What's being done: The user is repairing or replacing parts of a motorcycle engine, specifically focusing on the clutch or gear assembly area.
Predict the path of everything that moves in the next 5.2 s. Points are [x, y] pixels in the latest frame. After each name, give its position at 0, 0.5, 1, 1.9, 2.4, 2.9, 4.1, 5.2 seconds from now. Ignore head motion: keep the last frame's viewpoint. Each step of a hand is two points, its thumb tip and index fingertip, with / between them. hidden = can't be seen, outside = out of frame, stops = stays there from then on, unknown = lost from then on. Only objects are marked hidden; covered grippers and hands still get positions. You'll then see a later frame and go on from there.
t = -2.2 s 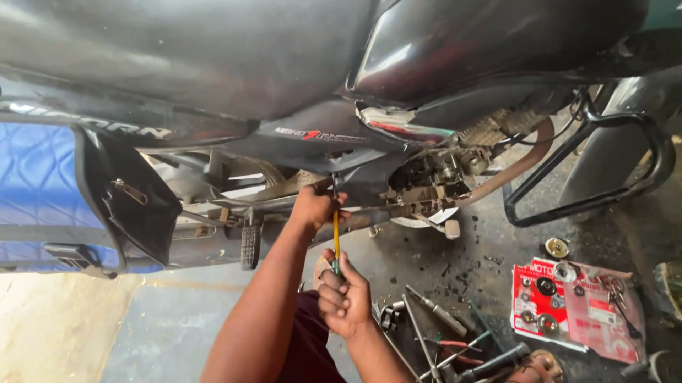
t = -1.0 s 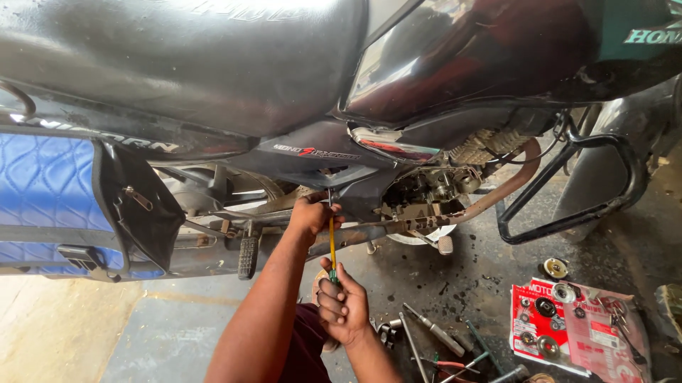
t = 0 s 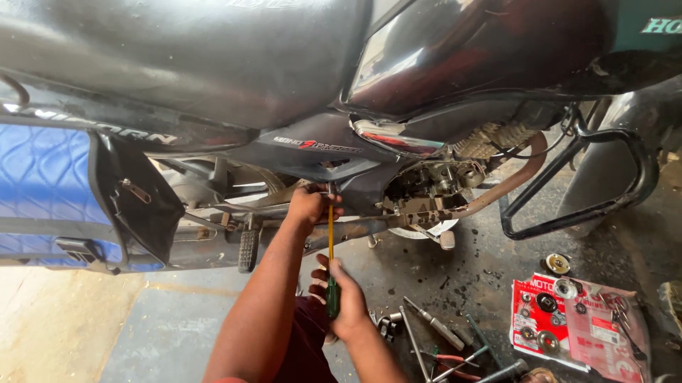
left hand: [331, 196]/[331, 189] [329, 193]/[331, 191] [328, 191]/[330, 189] [335, 195]/[336, 191] [334, 193]/[337, 189] [332, 193]/[334, 190] [333, 204]/[332, 191] [344, 210]/[333, 214]
right hand: [333, 262]/[315, 260] [340, 268]/[331, 264] [338, 265]/[316, 261] [326, 266]/[324, 255] [331, 266]/[322, 268] [333, 269]/[325, 274] [327, 273]/[325, 270] [336, 273]/[333, 268]

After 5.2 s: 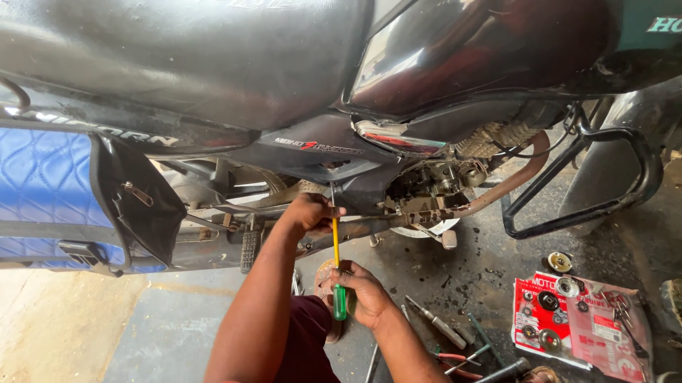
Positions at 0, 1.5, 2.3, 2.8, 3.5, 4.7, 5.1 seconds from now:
yellow screwdriver with green handle: [337, 251] [334, 254] [338, 258] [404, 376] [391, 375] stops
grey side panel with red logo: [313, 153] [313, 153] [313, 153] [313, 153] [308, 159] [295, 158] [299, 162]
black and chrome trim cover: [445, 126] [445, 126] [445, 126] [445, 126] [445, 126] [414, 142] [416, 138]
left hand: [343, 209]/[332, 213] [334, 209]/[338, 204] [331, 199]/[333, 193] [327, 190]/[320, 181] [331, 196]/[324, 192] [323, 191]/[317, 188] [327, 194]/[322, 194]
right hand: [336, 272]/[333, 267] [337, 252]/[327, 250] [335, 257]/[335, 255] [406, 373]/[409, 371] [469, 120]/[500, 112] [480, 136]/[490, 130] [491, 127]/[496, 121]

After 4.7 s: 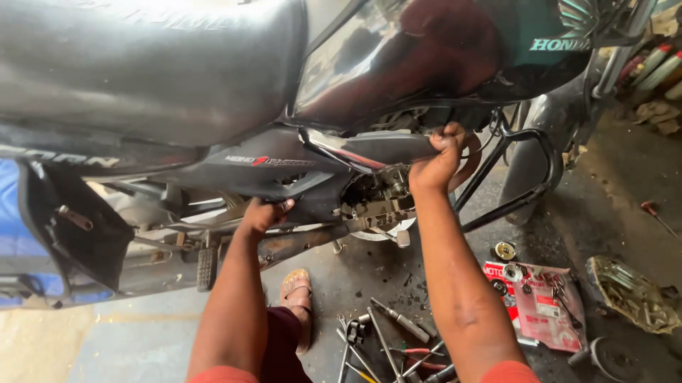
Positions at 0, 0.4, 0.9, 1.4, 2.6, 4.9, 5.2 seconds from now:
grey side panel with red logo: [264, 168] [270, 172] [273, 175] [277, 162] hidden outside outside
black and chrome trim cover: [379, 148] [384, 145] [386, 143] [466, 231] outside outside outside
left hand: [294, 200]/[287, 198] [298, 203]/[292, 203] [299, 206]/[293, 205] [299, 202]/[288, 206] [333, 208]/[329, 214] outside outside
right hand: [439, 141]/[447, 136] [448, 133]/[452, 127] [443, 128]/[452, 127] [500, 211]/[514, 206] [527, 380]/outside unknown

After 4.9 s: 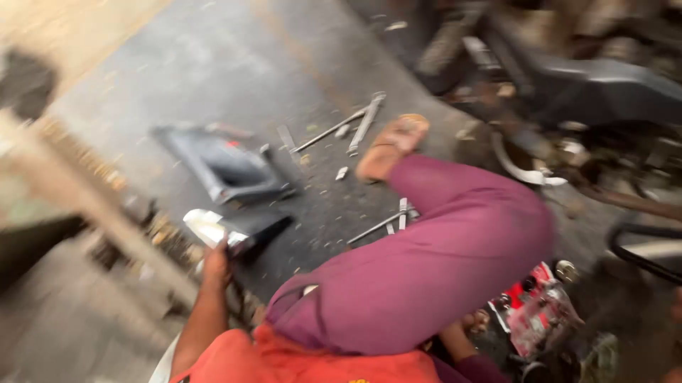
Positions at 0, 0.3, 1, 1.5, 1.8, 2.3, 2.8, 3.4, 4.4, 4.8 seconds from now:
yellow screwdriver with green handle: [391, 297] [391, 297] [391, 297] [391, 297] [391, 297] [391, 297] [391, 297] [391, 297] [427, 305] outside
left hand: [228, 236]/[228, 234] [225, 223]/[205, 242] [543, 114]/[554, 74] [559, 49]/[539, 42] [555, 96]/[537, 88] [598, 202]/[621, 181] [581, 265]/[594, 226] [553, 302]/[562, 276] [508, 269]/[513, 259] [566, 379]/[552, 353]

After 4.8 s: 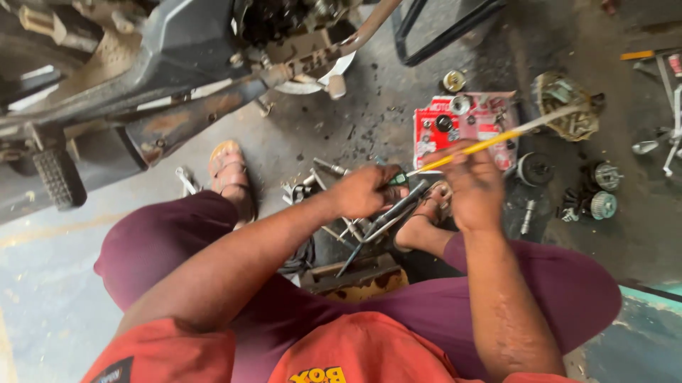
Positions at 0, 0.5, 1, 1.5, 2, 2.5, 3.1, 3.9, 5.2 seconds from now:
yellow screwdriver with green handle: [469, 150] [458, 194] [443, 206] [433, 198] [435, 190] [386, 83] [411, 30] [422, 16] [438, 13]
left hand: [405, 200]/[396, 185] [395, 176]/[415, 160] [387, 194]/[422, 172] [388, 198]/[413, 183] [393, 189]/[411, 174] [378, 26]/[377, 7] outside outside outside
right hand: [457, 154]/[455, 151] [488, 224]/[484, 195] [493, 239]/[471, 203] [492, 229]/[475, 203] [519, 211]/[503, 196] [399, 132]/[409, 108] [421, 89]/[436, 64] [437, 60]/[429, 62] [475, 68]/[461, 55]

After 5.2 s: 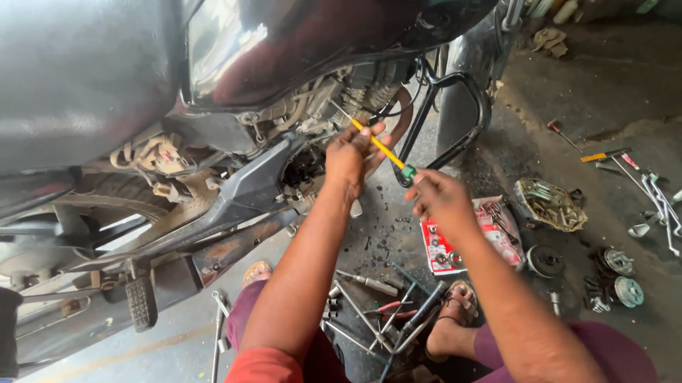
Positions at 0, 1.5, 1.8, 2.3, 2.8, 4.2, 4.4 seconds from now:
yellow screwdriver with green handle: [388, 152] [399, 150] [399, 156] [405, 157] [398, 183] [306, 180] [307, 179]
left hand: [367, 131]/[369, 122] [391, 137]/[389, 141] [391, 138]/[391, 134] [394, 141]/[395, 144] [389, 165]/[391, 153] [304, 206]/[296, 184] [310, 199]/[298, 184]
right hand: [420, 182]/[409, 175] [430, 197]/[434, 177] [438, 201]/[433, 187] [438, 207]/[440, 182] [359, 115]/[362, 99] [339, 258]/[341, 255] [338, 252]/[340, 247]

